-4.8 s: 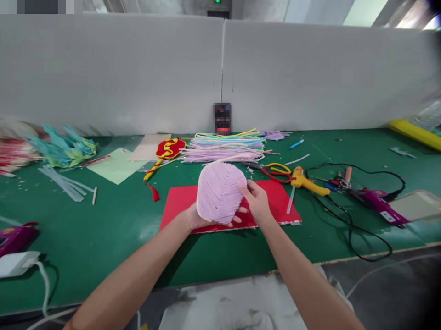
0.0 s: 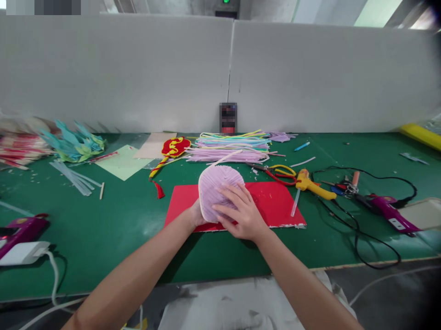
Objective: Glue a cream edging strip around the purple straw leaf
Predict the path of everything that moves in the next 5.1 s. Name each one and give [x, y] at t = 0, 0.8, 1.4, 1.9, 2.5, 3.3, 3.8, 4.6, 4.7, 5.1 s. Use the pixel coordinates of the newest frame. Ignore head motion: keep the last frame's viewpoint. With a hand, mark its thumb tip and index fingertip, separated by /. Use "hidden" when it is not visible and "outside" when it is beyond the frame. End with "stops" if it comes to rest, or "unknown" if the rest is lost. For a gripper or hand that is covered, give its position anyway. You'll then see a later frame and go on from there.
purple leaf with cream edging strip: [220, 193] [221, 195] [221, 201] [219, 202] [232, 192] [230, 192] [229, 193] [227, 191] [227, 191] [231, 196]
left hand: [223, 191]/[235, 190] [224, 188]/[239, 190] [224, 189]/[241, 196] [223, 186]/[240, 193] [214, 173]/[231, 181] [226, 187]/[224, 184] [226, 187]/[223, 183] [225, 185]/[223, 182] [225, 185]/[223, 183] [228, 189]/[225, 187]
right hand: [221, 216]/[214, 209] [252, 191]/[240, 191] [253, 189]/[250, 186] [239, 189]/[238, 188] [251, 181]/[252, 183] [246, 184]/[246, 189] [246, 183]/[244, 185] [243, 186]/[243, 187] [242, 186]/[244, 188] [246, 184]/[245, 188]

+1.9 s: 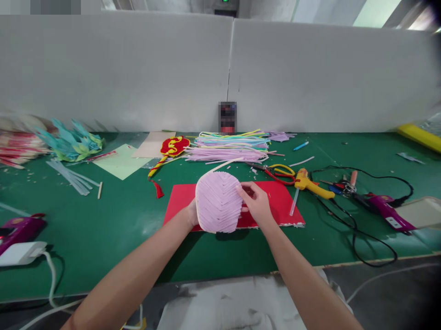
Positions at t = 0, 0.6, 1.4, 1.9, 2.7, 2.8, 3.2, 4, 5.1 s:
purple leaf with cream edging strip: [218, 202] [231, 192] [229, 192] [228, 192] [226, 190] [226, 190] [230, 195] [226, 190] [227, 193]
left hand: [222, 185]/[239, 193] [213, 172]/[230, 180] [225, 186]/[223, 183] stops
right hand: [238, 188]/[237, 187] [250, 181]/[251, 182] [245, 183]/[246, 188] [245, 183]/[243, 184] stops

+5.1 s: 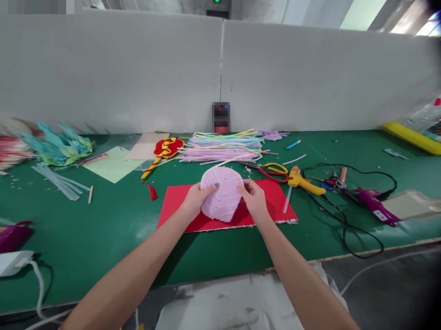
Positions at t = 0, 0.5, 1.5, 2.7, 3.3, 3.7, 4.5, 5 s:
purple leaf with cream edging strip: [222, 193] [224, 193] [232, 183] [227, 191] stops
left hand: [220, 185]/[217, 184] [222, 187]/[219, 184] [222, 189]/[222, 185] [225, 193]/[223, 187] [226, 194]/[224, 187] [227, 195]/[224, 188] [225, 191]/[223, 187] [224, 191]/[222, 187]
right hand: [237, 183]/[237, 185] [236, 185]/[241, 189] [247, 179]/[250, 185] [236, 185]/[235, 182] [235, 185]/[232, 184] [235, 185]/[233, 185] [230, 190]/[230, 187] [230, 189]/[230, 186]

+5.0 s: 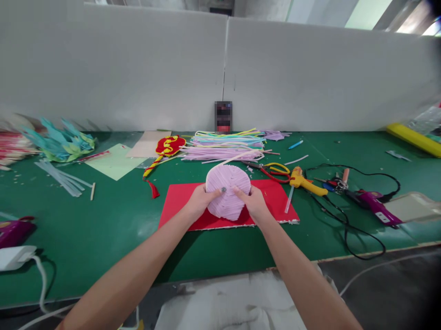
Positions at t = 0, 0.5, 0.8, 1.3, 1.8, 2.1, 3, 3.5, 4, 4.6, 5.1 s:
purple leaf with cream edging strip: [227, 192] [215, 175] [215, 175] [223, 183] [215, 174] [227, 183] [218, 169] [225, 180] [220, 178] [224, 179] [213, 169]
yellow hot glue gun: [302, 182] [302, 182] [302, 182] [302, 182] [302, 182] [302, 182] [301, 179] [309, 176] [298, 181] [282, 184] [279, 187]
left hand: [226, 190]/[223, 186] [205, 172]/[209, 172] [204, 173]/[208, 172] [213, 178]/[216, 179] [205, 173]/[205, 170] [218, 191]/[229, 184] [211, 175]/[218, 171] [213, 184]/[221, 185] [208, 180]/[216, 182] [212, 180]/[220, 180] [201, 172]/[205, 168]
right hand: [232, 189]/[232, 185] [261, 173]/[250, 179] [254, 177]/[246, 187] [255, 175]/[243, 169] [262, 174]/[257, 185] [277, 174]/[272, 192] [308, 189]/[308, 177] [307, 181]/[312, 176] [288, 187]/[292, 179] [275, 190]/[278, 188] [272, 192]/[275, 189]

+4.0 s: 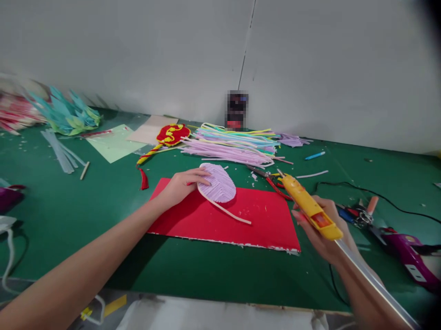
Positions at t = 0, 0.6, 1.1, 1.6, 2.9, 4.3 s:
purple leaf with cream edging strip: [216, 182] [221, 183] [208, 171] [213, 184] [220, 178] [219, 177]
yellow hot glue gun: [310, 207] [288, 206] [283, 208] [286, 209] [277, 211] [234, 219]
left hand: [201, 182]/[210, 186] [207, 182]/[216, 184] [194, 171]/[199, 168] [203, 183]/[205, 179] [201, 178]/[212, 177] [208, 198]/[218, 193]
right hand: [295, 212]/[303, 202] [278, 211]/[282, 208] [273, 214]/[278, 209] [275, 214]/[279, 211] [270, 219]/[271, 212] [240, 219]/[237, 216]

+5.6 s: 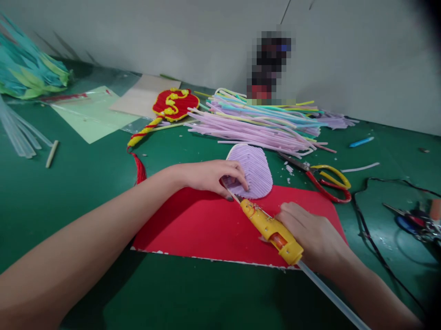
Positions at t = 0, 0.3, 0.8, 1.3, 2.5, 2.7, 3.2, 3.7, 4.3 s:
yellow hot glue gun: [271, 231] [272, 231] [274, 232] [276, 233] [284, 237] [284, 237] [285, 237] [288, 238] [290, 238]
left hand: [234, 199]/[247, 192] [234, 199]/[247, 192] [234, 200]/[247, 193] [235, 198]/[247, 193] [246, 190]/[250, 191] stops
right hand: [281, 227]/[275, 224] [284, 226]/[275, 224] [284, 229]/[276, 227] [288, 234]/[278, 227] [291, 235]/[288, 234] [290, 236]/[288, 235] [295, 236]/[290, 234] [297, 235]/[293, 236] [299, 235]/[295, 236]

